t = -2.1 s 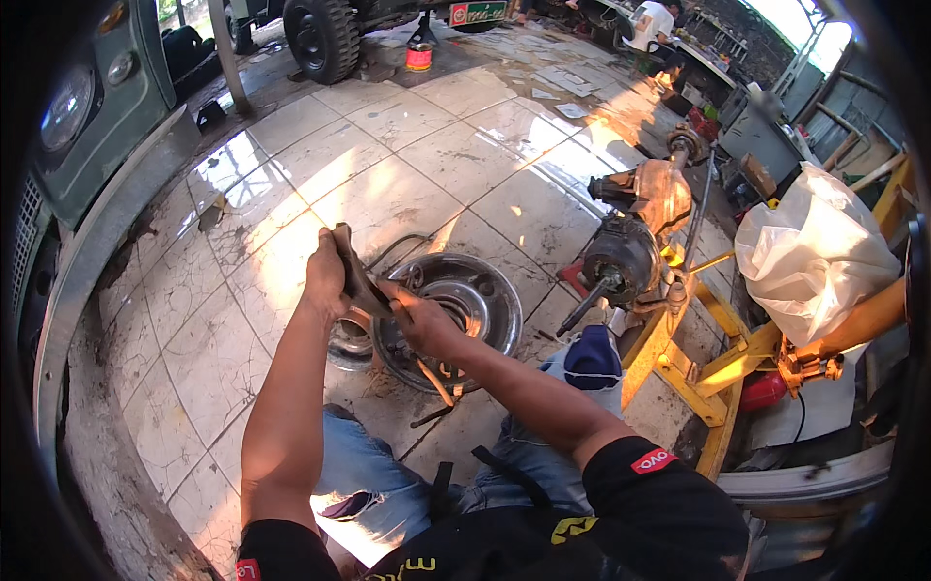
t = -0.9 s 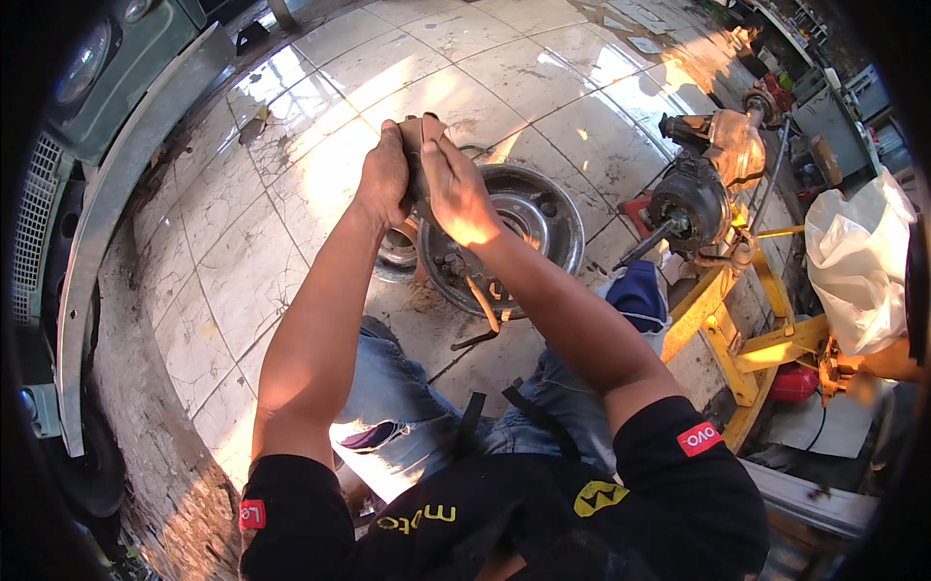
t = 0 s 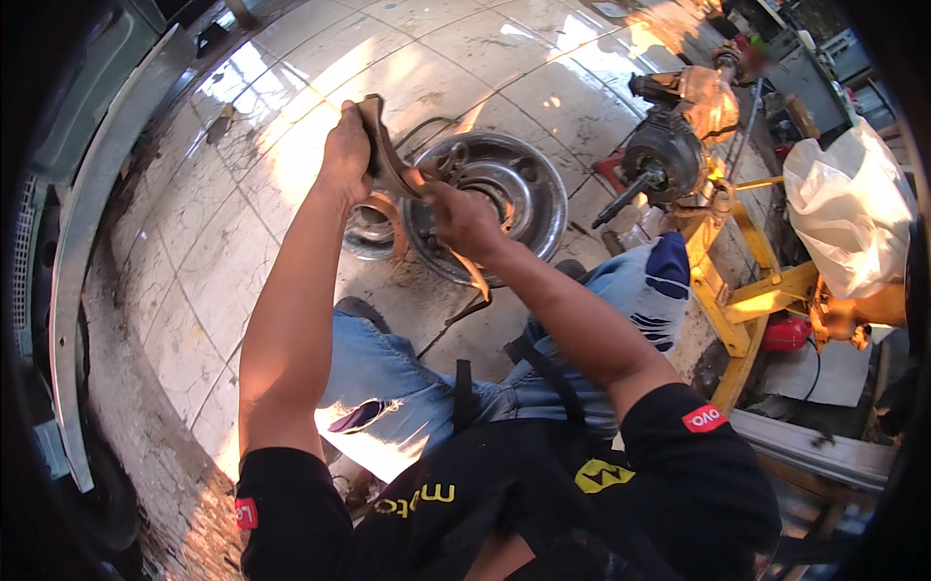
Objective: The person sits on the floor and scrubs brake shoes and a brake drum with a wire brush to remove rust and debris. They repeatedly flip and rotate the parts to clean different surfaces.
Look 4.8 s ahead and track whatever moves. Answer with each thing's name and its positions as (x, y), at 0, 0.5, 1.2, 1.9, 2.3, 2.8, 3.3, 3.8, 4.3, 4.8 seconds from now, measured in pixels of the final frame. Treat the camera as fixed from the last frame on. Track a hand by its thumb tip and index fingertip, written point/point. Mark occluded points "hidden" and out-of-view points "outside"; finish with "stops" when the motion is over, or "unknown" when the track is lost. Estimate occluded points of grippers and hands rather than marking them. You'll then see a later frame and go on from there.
curved brake shoe with lever: (390, 157) (377, 159) (367, 157) (371, 155) (384, 149) (369, 134) (390, 137) (383, 155) (378, 170) (394, 162)
piece of brown sandpaper: (429, 186) (401, 173) (393, 168) (402, 174) (413, 156) (420, 115) (436, 120) (440, 114) (433, 130) (437, 131)
left hand: (348, 103)/(381, 121) (339, 106)/(373, 123) (329, 104)/(361, 118) (324, 104)/(357, 118) (334, 98)/(370, 111) (294, 94)/(337, 83) (313, 84)/(349, 81) (306, 113)/(350, 101) (307, 132)/(346, 127) (319, 118)/(371, 131)
right hand: (430, 197)/(424, 190) (400, 187)/(403, 163) (393, 179)/(388, 166) (408, 187)/(399, 176) (411, 169)/(403, 155) (419, 145)/(400, 125) (435, 145)/(432, 140) (436, 148)/(424, 125) (438, 177)/(425, 150) (452, 180)/(436, 147)

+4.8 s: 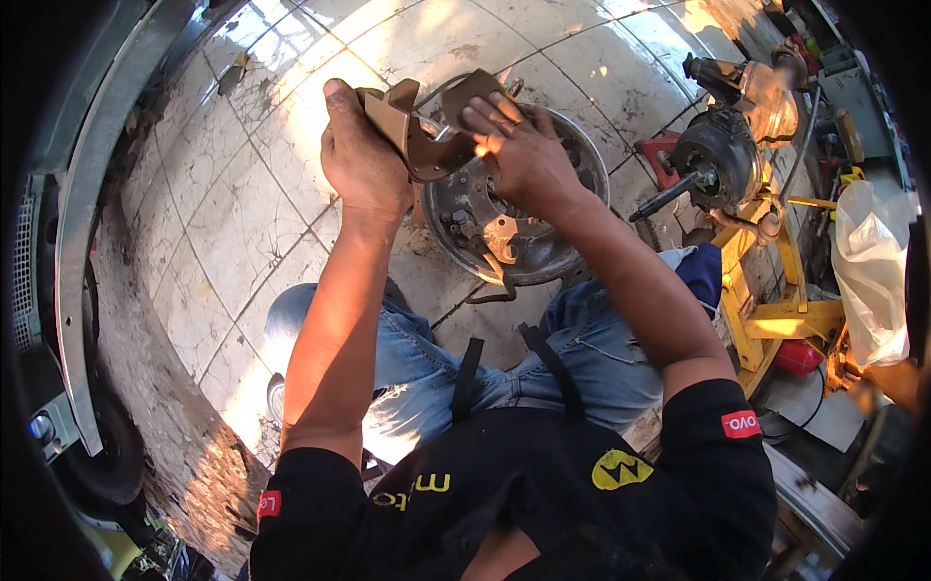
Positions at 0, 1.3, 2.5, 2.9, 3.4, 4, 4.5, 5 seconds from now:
curved brake shoe with lever: (415, 142) (461, 120) (429, 128) (423, 126) (428, 129) (434, 123) (441, 135) (441, 134)
piece of brown sandpaper: (471, 97) (483, 116) (462, 111) (451, 121) (456, 119) stops
left hand: (321, 87)/(388, 101) (390, 74)/(427, 81) (340, 81)/(417, 95) (342, 76)/(411, 89) (365, 85)/(419, 88) (376, 82)/(425, 92) (378, 78)/(432, 91) (383, 76)/(434, 90)
right hand: (485, 157)/(469, 116) (496, 167)/(490, 166) (477, 151)/(461, 121) (468, 158)/(455, 133) (461, 142)/(449, 143) (460, 129)/(452, 121) (487, 145)/(465, 124) (478, 138)/(460, 121)

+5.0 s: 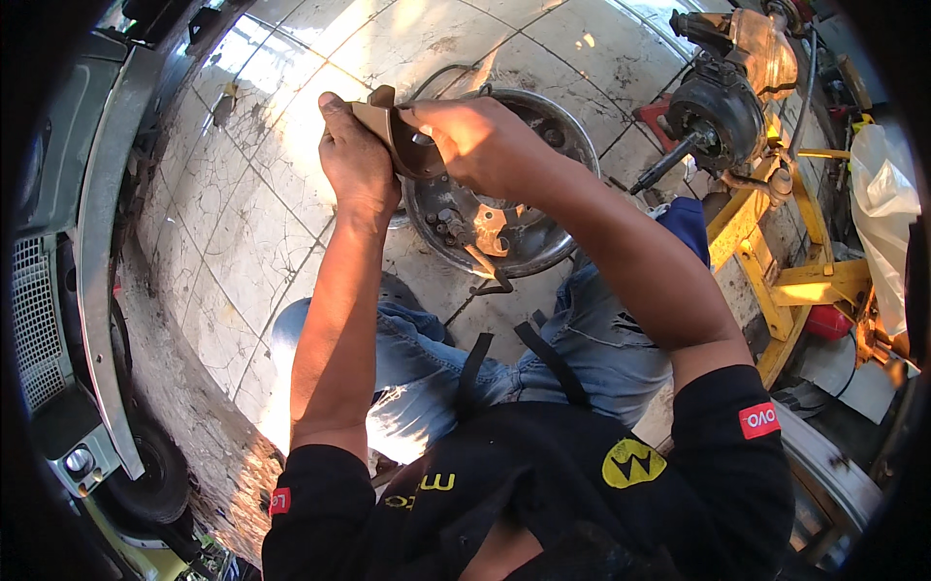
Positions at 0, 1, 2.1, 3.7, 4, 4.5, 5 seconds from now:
curved brake shoe with lever: (400, 138) (413, 128) (423, 128) (430, 121) stops
piece of brown sandpaper: (412, 115) (380, 86) (437, 84) (432, 45) (419, 36) (434, 38) (429, 46)
left hand: (329, 95)/(387, 95) (336, 91)/(399, 91) (349, 88)/(407, 100) (346, 90)/(411, 99) (351, 88)/(408, 100) (353, 87)/(406, 97) (356, 84)/(415, 95)
right hand: (434, 135)/(414, 122) (407, 128)/(360, 87) (456, 114)/(418, 71) (455, 100)/(415, 52) (447, 107)/(412, 58) (470, 98)/(429, 53) (483, 96)/(431, 57)

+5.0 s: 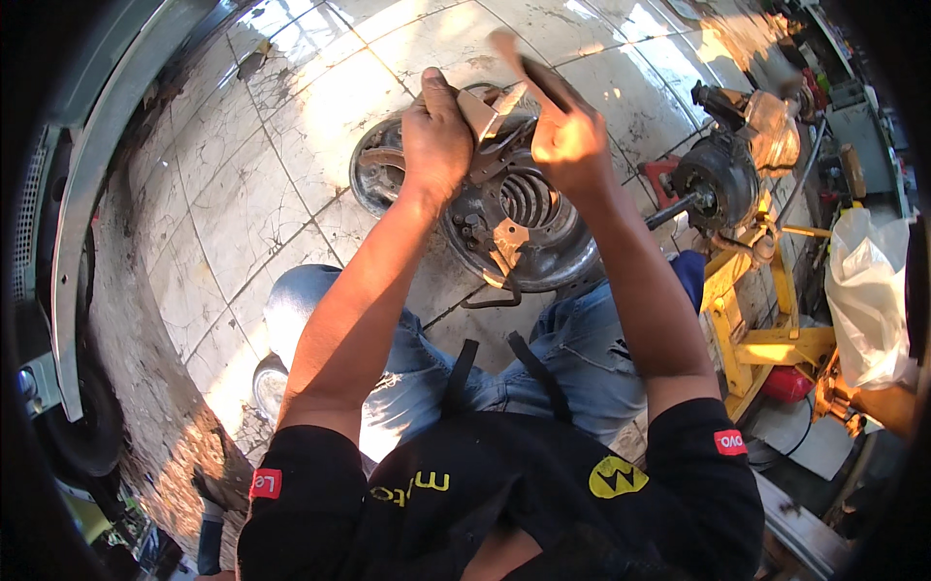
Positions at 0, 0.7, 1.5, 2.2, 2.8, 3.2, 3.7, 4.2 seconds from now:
curved brake shoe with lever: (489, 119) (490, 117) (489, 122) (505, 112) (521, 80) (531, 89) (518, 94) (437, 125)
piece of brown sandpaper: (514, 58) (515, 94) (513, 83) (528, 81) (575, 55) (568, 59) (574, 97) (614, 167)
left hand: (433, 69)/(475, 98) (437, 66)/(482, 98) (440, 65)/(485, 101) (476, 49)/(488, 86) (510, 113)/(491, 89) (529, 124)/(502, 98) (518, 117)/(491, 90) (449, 95)/(427, 88)
right hand: (543, 116)/(513, 68) (544, 116)/(505, 78) (539, 124)/(507, 70) (538, 99)/(528, 93) (574, 100)/(566, 56) (578, 123)/(570, 55) (588, 135)/(576, 98) (605, 182)/(607, 181)

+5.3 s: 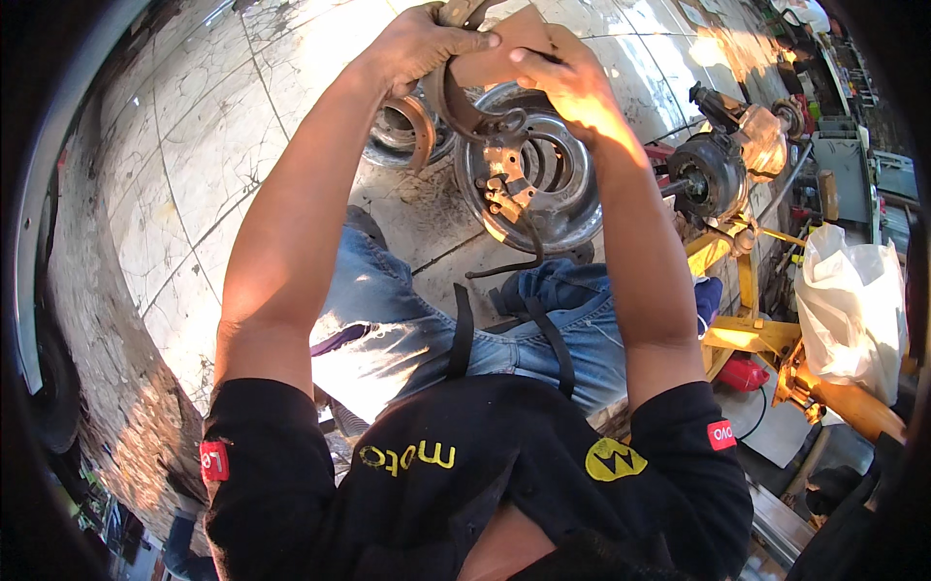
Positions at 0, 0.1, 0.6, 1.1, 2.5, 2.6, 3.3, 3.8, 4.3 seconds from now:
curved brake shoe with lever: (451, 96) (437, 99) (383, 67) (362, 83) (327, 48) (344, 51) (418, 50) (429, 50) (470, 76)
piece of brown sandpaper: (498, 51) (478, 48) (420, 16) (393, 29) (352, 7) (370, 8) hidden hidden (503, 20)
large round metal brake backing plate: (535, 168) (535, 168) (527, 159) (518, 150) (488, 99) (490, 99) (482, 96) stops
rusty coil spring: (540, 164) (540, 164) (540, 164) (540, 164) (540, 164) (540, 164) (523, 193) (511, 156) (511, 152)
left hand: (489, 33)/(471, 23) (467, 33)/(455, 22) (399, 6)/(373, 7) (380, 21)/(354, 22) outside (346, 1)/(320, 4) outside outside (486, 7)/(466, 2)
right hand: (508, 58)/(508, 48) (522, 65)/(545, 45) (584, 179)/(574, 186) (573, 173)/(563, 177) (480, 107)/(465, 102) (464, 111)/(446, 108) (549, 167)/(549, 151) (565, 137)/(557, 156) (553, 80)/(565, 64)

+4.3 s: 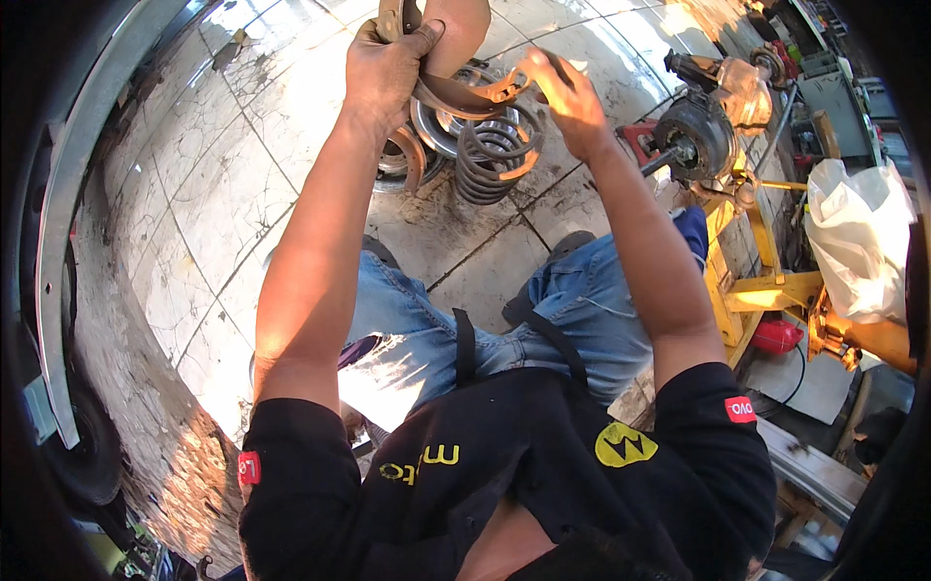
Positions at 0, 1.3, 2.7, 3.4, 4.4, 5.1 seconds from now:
curved brake shoe with lever: (439, 90) (459, 94) (472, 109) (432, 154) (445, 144) (447, 132)
piece of brown sandpaper: (457, 32) (492, 93) (521, 94) (574, 125) (530, 122) (531, 116)
left hand: (438, 24)/(421, 24) (458, 55)/(446, 56) (454, 44)/(445, 52) (393, 112)/(401, 116) (406, 102)/(412, 104) (418, 82)/(419, 83)
right hand: (520, 78)/(532, 60) (510, 133)/(493, 91) (549, 129)/(528, 81) (571, 144)/(563, 98) (527, 152)/(513, 115) (530, 152)/(517, 113)

